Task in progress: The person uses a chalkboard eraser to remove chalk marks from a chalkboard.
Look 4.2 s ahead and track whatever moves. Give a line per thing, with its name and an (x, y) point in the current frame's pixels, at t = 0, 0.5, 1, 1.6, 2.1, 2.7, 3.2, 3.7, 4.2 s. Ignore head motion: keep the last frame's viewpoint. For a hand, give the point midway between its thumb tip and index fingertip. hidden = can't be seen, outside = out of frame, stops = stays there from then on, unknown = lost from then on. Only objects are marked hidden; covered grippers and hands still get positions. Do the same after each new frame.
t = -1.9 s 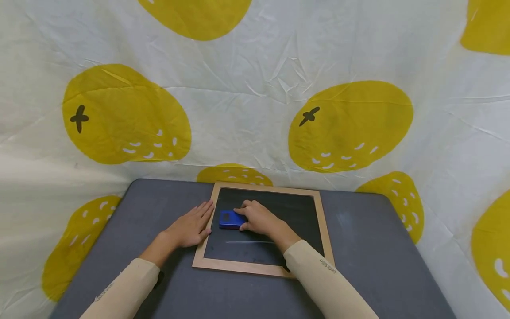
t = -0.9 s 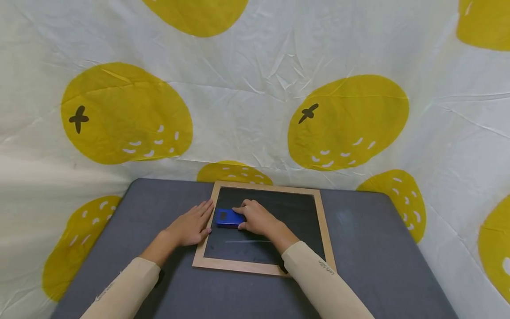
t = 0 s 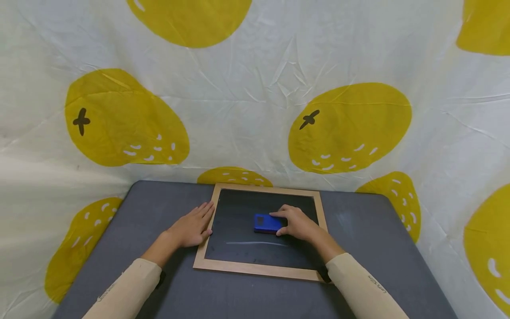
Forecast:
blue chalkboard eraser: (269, 223) (293, 226) (301, 227) (300, 227) (290, 229) (258, 227) (236, 222) (226, 221) (229, 221)
right hand: (278, 225) (301, 228) (311, 229) (310, 229) (298, 231) (265, 228) (242, 223) (233, 221) (236, 222)

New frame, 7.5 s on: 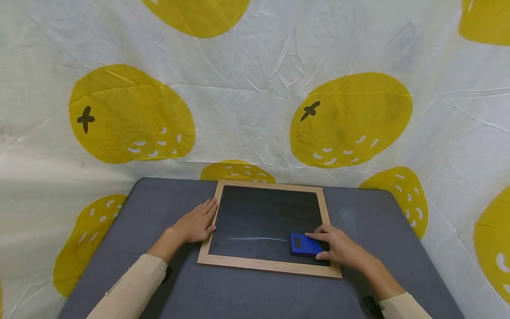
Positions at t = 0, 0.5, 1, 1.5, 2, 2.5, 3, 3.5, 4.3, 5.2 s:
blue chalkboard eraser: (306, 245) (305, 247) (287, 244) (269, 245) (244, 243) (227, 241) (227, 241) (249, 243) (286, 243) (306, 246)
right hand: (315, 247) (314, 248) (295, 245) (277, 245) (251, 244) (234, 243) (235, 242) (257, 244) (296, 246) (314, 248)

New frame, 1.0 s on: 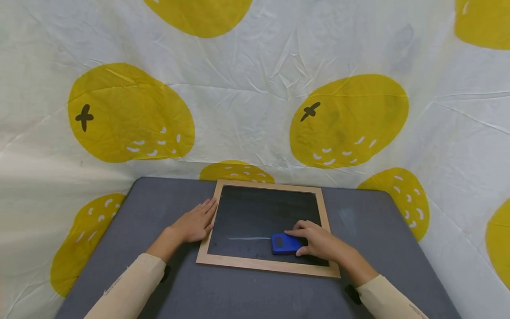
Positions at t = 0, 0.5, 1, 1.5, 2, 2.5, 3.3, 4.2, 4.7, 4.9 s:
blue chalkboard eraser: (287, 244) (268, 245) (244, 243) (227, 241) (227, 241) (249, 243) (286, 243) (305, 246) (281, 243) (269, 242)
right hand: (295, 245) (276, 245) (251, 244) (234, 243) (235, 243) (256, 244) (296, 246) (314, 248) (290, 244) (276, 244)

